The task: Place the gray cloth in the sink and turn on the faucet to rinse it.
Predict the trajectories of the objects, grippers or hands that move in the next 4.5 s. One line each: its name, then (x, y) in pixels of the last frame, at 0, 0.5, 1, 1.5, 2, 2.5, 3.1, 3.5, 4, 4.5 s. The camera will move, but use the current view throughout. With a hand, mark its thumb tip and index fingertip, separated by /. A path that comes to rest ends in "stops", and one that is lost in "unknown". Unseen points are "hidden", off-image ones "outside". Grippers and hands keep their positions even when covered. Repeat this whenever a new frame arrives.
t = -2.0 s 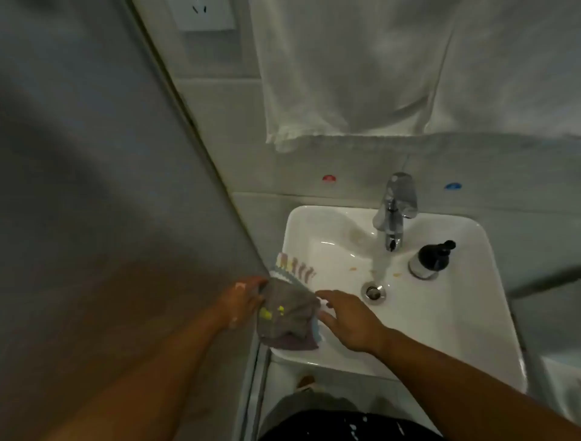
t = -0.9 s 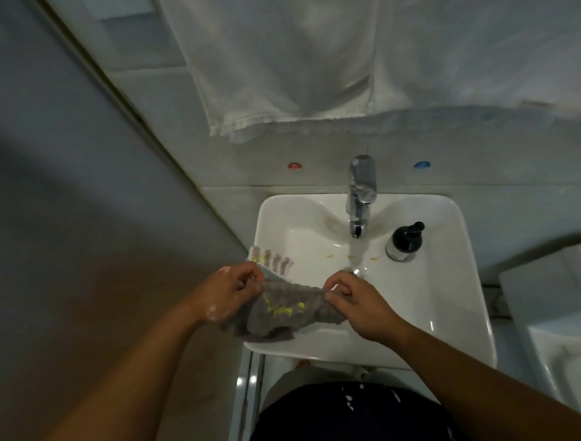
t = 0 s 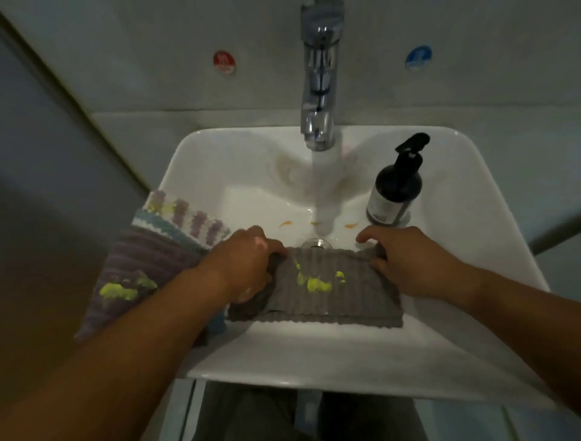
left hand: (267, 275)/(285, 252) (270, 284)/(278, 250) (269, 281)/(277, 247) (274, 283)/(277, 249) (275, 283)/(279, 247) (279, 285)/(278, 249) (278, 290)/(284, 248) stops
right hand: (374, 258)/(358, 240) (385, 264)/(382, 242) (299, 38)/outside outside outside outside outside outside outside (317, 27)/outside

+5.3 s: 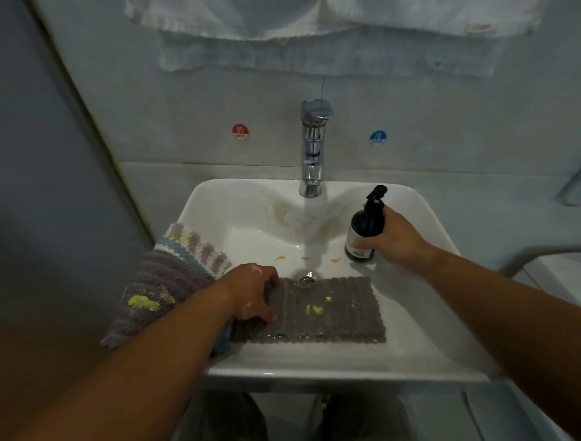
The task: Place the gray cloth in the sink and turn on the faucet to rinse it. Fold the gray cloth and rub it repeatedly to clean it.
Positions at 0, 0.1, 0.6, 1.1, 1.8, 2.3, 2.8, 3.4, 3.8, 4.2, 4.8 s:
gray ribbed cloth: (314, 310) (313, 311) (313, 310) (312, 312) (313, 311) (314, 311) (313, 310) (312, 313) (311, 303) (310, 255) (293, 229)
black soap pump bottle: (365, 230) (363, 230) (376, 279) (368, 311) (368, 275) (378, 221) stops
left hand: (276, 319)/(278, 281) (276, 319)/(278, 281) (276, 318)/(277, 281) (276, 319)/(277, 282) (277, 318)/(279, 280) (277, 320)/(279, 281) (277, 318)/(280, 281) (274, 327)/(272, 280) (279, 301)/(278, 295) (294, 229)/(297, 233) (294, 209)/(298, 208)
right hand: (350, 246)/(359, 219) (349, 243)/(358, 217) (347, 276)/(357, 250) (357, 323)/(318, 261) (355, 288)/(341, 214) (354, 221)/(382, 193) (364, 276)/(398, 222) (341, 326)/(336, 290) (336, 294)/(331, 288) (324, 232)/(319, 227) (303, 215)/(299, 230)

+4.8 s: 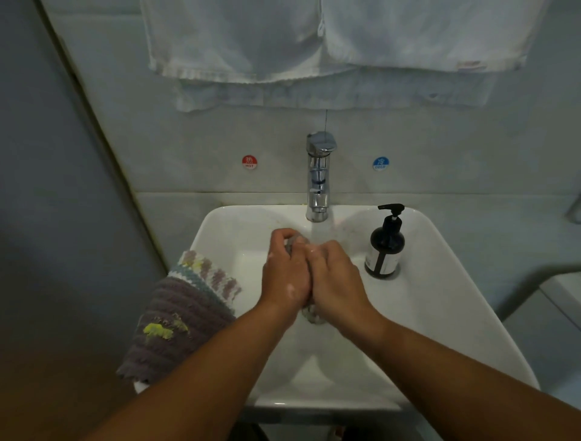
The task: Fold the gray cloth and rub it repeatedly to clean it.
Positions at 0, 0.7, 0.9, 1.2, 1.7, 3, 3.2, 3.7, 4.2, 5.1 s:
gray ribbed cloth: (301, 255) (302, 250) (322, 255) (315, 250) (327, 257) (319, 256) (327, 257) (320, 253) (325, 255) (317, 258)
left hand: (302, 235)/(305, 234) (301, 237)/(305, 238) (320, 248)/(329, 258) (311, 245)/(315, 253) (318, 248)/(329, 258) (304, 239)/(314, 247) (313, 240)/(323, 244) (310, 242)/(316, 248) (312, 242)/(319, 244) (301, 238)/(309, 241)
right hand: (310, 241)/(308, 255) (312, 250)/(311, 265) (328, 226)/(322, 235) (312, 240)/(310, 245) (332, 233)/(326, 240) (315, 248)/(312, 254) (331, 242)/(327, 254) (318, 241)/(314, 249) (329, 238)/(324, 247) (314, 251)/(310, 257)

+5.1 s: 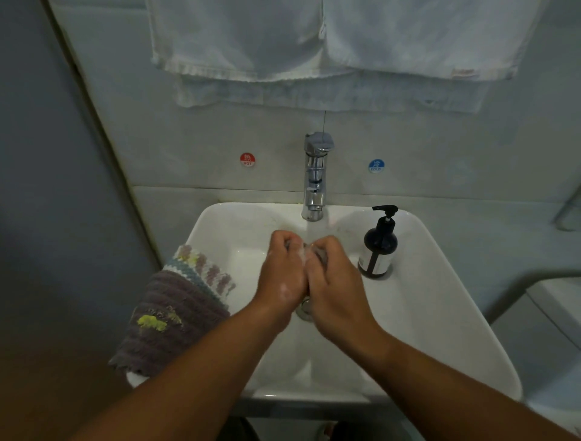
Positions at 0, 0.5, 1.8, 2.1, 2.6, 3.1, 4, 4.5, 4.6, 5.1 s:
gray ribbed cloth: (311, 256) (334, 250) (320, 255) (317, 258) (330, 253) (322, 259) (315, 257) (334, 261) (331, 265) (326, 268)
left hand: (297, 236)/(305, 239) (324, 243)/(333, 253) (302, 237)/(309, 241) (296, 234)/(306, 240) (319, 244)/(328, 255) (307, 237)/(314, 243) (303, 238)/(311, 245) (328, 250)/(335, 258) (319, 242)/(324, 248) (294, 251)/(296, 253)
right hand: (309, 248)/(305, 254) (339, 223)/(335, 230) (317, 245)/(312, 254) (313, 252)/(309, 259) (334, 228)/(329, 239) (327, 248)/(321, 259) (321, 243)/(317, 250) (341, 233)/(333, 239) (336, 248)/(327, 257) (356, 232)/(352, 241)

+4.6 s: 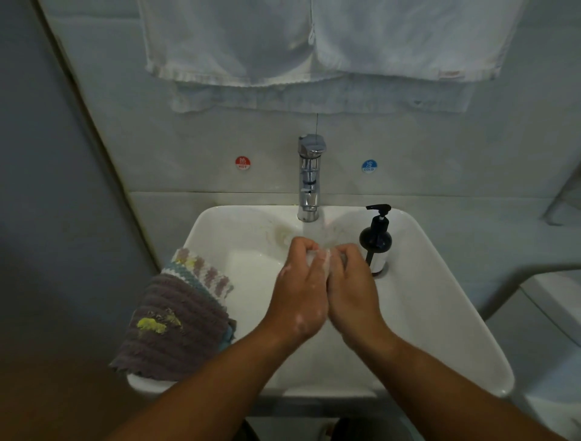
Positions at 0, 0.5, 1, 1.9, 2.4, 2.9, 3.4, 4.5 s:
gray ribbed cloth: (327, 264) (322, 267) (309, 270) (315, 274) (320, 264) (323, 252) (306, 250) (316, 257)
left hand: (314, 241)/(320, 247) (291, 251)/(293, 253) (256, 249)/(265, 243) (293, 270)/(314, 241) (302, 241)/(305, 226) (313, 241)/(321, 240) (294, 235)/(298, 230) (302, 242)/(311, 225)
right hand: (331, 247)/(323, 256) (350, 231)/(347, 240) (357, 255)/(351, 251) (298, 260)/(314, 238) (334, 237)/(330, 227) (330, 223)/(323, 226) (312, 247)/(306, 259) (317, 242)/(310, 256)

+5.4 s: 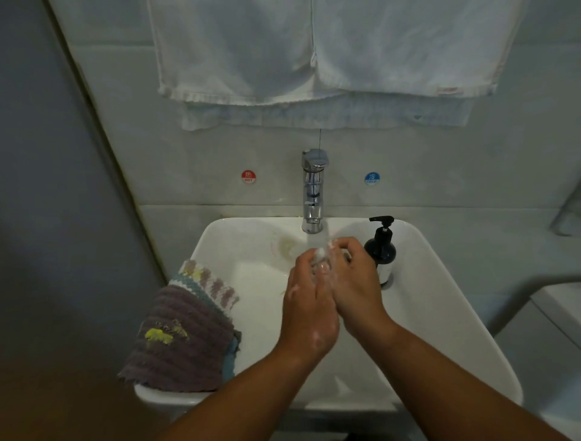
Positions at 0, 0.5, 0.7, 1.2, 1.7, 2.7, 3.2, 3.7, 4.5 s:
gray ribbed cloth: (324, 261) (313, 265) (326, 257) (316, 264) (327, 256) (320, 274) (328, 271) (307, 260) (314, 266)
left hand: (322, 256)/(326, 246) (299, 247)/(306, 232) (318, 254)/(321, 238) (301, 246)/(300, 227) (325, 259)/(326, 239) (308, 253)/(313, 245) (324, 260)/(328, 250) (299, 243)/(303, 242) (302, 249)/(310, 255)
right hand: (330, 242)/(322, 246) (312, 258)/(305, 270) (331, 241)/(320, 252) (316, 260)/(309, 268) (334, 239)/(326, 243) (325, 257)/(317, 263) (340, 240)/(329, 247) (317, 258)/(311, 266) (318, 258)/(317, 266)

